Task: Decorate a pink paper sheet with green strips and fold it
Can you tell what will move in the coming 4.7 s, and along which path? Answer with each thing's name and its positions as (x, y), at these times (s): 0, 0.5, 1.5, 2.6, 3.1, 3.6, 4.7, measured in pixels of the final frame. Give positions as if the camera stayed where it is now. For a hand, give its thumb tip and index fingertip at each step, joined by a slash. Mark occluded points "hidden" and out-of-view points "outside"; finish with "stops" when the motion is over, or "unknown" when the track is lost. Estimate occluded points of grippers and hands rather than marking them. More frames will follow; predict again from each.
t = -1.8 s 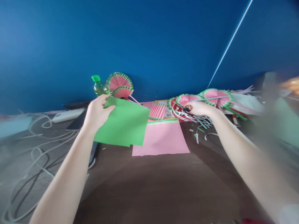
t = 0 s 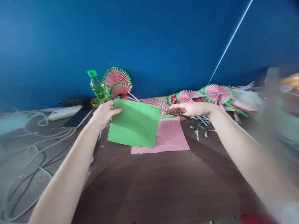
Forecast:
green paper sheet: (135, 123) (135, 123) (138, 123) (144, 126) (144, 126) (146, 129) (149, 131)
black-handled scissors: (173, 113) (173, 113) (173, 112) (172, 111) (172, 111) (171, 111) (166, 113)
left hand: (124, 110)/(123, 104) (125, 110)/(124, 105) (126, 110)/(127, 105) (133, 111)/(134, 107) (133, 111)/(134, 106) (136, 112)/(136, 107) (141, 114)/(140, 109)
right hand: (176, 120)/(165, 113) (178, 117)/(167, 114) (176, 116)/(168, 114) (173, 116)/(166, 113) (175, 117)/(165, 112) (172, 117)/(165, 114) (167, 117)/(162, 117)

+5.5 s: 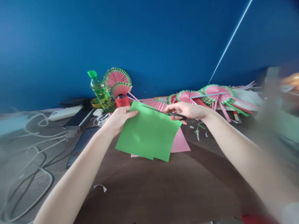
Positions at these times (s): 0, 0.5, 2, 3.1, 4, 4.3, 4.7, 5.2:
green paper sheet: (149, 133) (160, 142) (135, 110) (141, 105) (142, 107) (143, 107) (142, 106) (125, 95)
black-handled scissors: (165, 113) (164, 115) (171, 105) (166, 123) (167, 125) (168, 125) (166, 124) (167, 120)
left hand: (141, 113)/(141, 111) (150, 119)/(150, 118) (125, 109)/(124, 105) (128, 106)/(127, 103) (130, 108)/(129, 104) (131, 108)/(130, 104) (128, 107)/(128, 104) (114, 102)/(113, 99)
right hand: (168, 120)/(162, 117) (163, 120)/(159, 120) (169, 108)/(165, 108) (171, 129)/(161, 127) (171, 131)/(162, 129) (172, 132)/(163, 129) (172, 131)/(163, 128) (169, 125)/(165, 124)

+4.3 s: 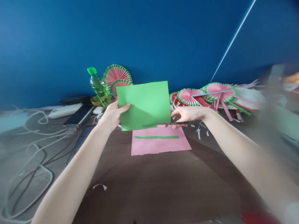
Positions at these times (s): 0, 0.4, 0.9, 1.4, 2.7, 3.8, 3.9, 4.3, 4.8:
green paper sheet: (144, 105) (142, 104) (125, 93) (131, 91) (132, 93) (129, 93) (131, 93) (139, 97) (136, 105)
black-handled scissors: (169, 124) (167, 123) (168, 118) (155, 117) (152, 115) (169, 116) (170, 115) (178, 119) (178, 119)
left hand: (131, 106)/(131, 102) (129, 105)/(129, 101) (114, 100)/(114, 96) (120, 101)/(118, 97) (122, 102)/(120, 97) (118, 102)/(116, 98) (119, 103)/(118, 98) (127, 106)/(126, 103) unknown
right hand: (173, 130)/(164, 127) (173, 129)/(164, 126) (170, 124)/(165, 122) (153, 123)/(151, 122) (153, 121)/(152, 120) (173, 123)/(166, 118) (177, 120)/(169, 116) (171, 113)/(168, 111) (153, 124)/(155, 126)

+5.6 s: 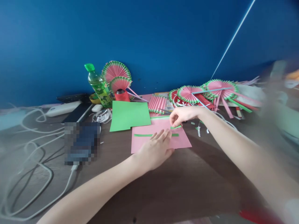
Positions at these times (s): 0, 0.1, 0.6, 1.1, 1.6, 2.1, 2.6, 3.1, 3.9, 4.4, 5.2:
green paper sheet: (130, 115) (130, 115) (130, 115) (130, 115) (130, 115) (130, 115) (130, 115) (130, 114) (130, 108) (162, 81) (186, 97)
short green paper strip: (176, 127) (177, 129) (180, 131) stops
left hand: (171, 148)/(171, 133) (171, 150)/(168, 133) (168, 148)/(165, 133) (168, 148)/(166, 133) (168, 148)/(166, 133) (169, 147)/(167, 133) (171, 147)/(167, 131) (143, 121)/(145, 115) (116, 105)/(118, 100) (118, 105)/(119, 99) (125, 121)/(124, 124)
right hand: (173, 129)/(174, 127) (174, 132)/(176, 128) (175, 135)/(178, 129) (176, 137)/(178, 131) (176, 137)/(179, 130) (174, 127)/(175, 126) (165, 126)/(171, 123) (170, 110)/(168, 110) (162, 112)/(159, 111) (175, 96)/(172, 89) (194, 99)/(195, 101)

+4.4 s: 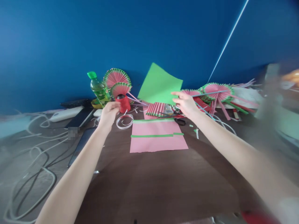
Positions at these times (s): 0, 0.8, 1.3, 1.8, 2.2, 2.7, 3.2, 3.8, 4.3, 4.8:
green paper sheet: (160, 86) (183, 101) stops
white tape roll: (125, 121) (125, 121) (125, 121) (125, 120) (130, 107) (149, 115) (149, 118) (149, 120) stops
left hand: (119, 109)/(120, 104) (126, 125)/(125, 127) (110, 112)/(113, 112) (122, 125)/(123, 123) (131, 115)/(127, 115) (153, 122)/(150, 118) (154, 125)/(155, 116) (152, 125)/(154, 117) (155, 126)/(154, 119) (155, 126)/(154, 117)
right hand: (173, 100)/(170, 94) (192, 102)/(193, 105) (191, 98)/(189, 99) (187, 99)/(185, 101) (172, 102)/(171, 104) (152, 118)/(146, 111) (152, 119)/(148, 118) (151, 121)/(150, 121) (151, 122)/(150, 121) (153, 117)/(150, 114)

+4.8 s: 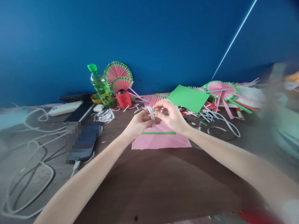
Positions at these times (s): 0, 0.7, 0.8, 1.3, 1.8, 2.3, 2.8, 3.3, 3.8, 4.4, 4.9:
black-handled scissors: (184, 116) (184, 116) (184, 116) (184, 116) (184, 116) (184, 116) (178, 115) (175, 114) (174, 113) (177, 114) (174, 121)
white tape roll: (149, 116) (147, 113) (147, 113) (147, 110) (148, 111) (149, 118) (149, 115) (144, 115) (143, 115) (142, 116) (144, 119)
left hand: (157, 122)/(157, 113) (150, 116)/(151, 125) (151, 116)/(150, 125) (151, 117)/(151, 119) (151, 116)/(151, 121) (157, 114)/(154, 114) (152, 117)/(152, 114) (146, 112)/(146, 110) (144, 110)/(145, 109) (146, 116)/(148, 112) (148, 120)/(150, 117)
right hand: (155, 113)/(153, 110) (154, 116)/(156, 118) (155, 115)/(156, 118) (157, 115)/(156, 117) (156, 115)/(157, 118) (157, 111)/(158, 113) (157, 110)/(158, 110) (183, 117)/(178, 110) (184, 118)/(177, 110) (181, 121)/(173, 119) (180, 128)/(171, 128)

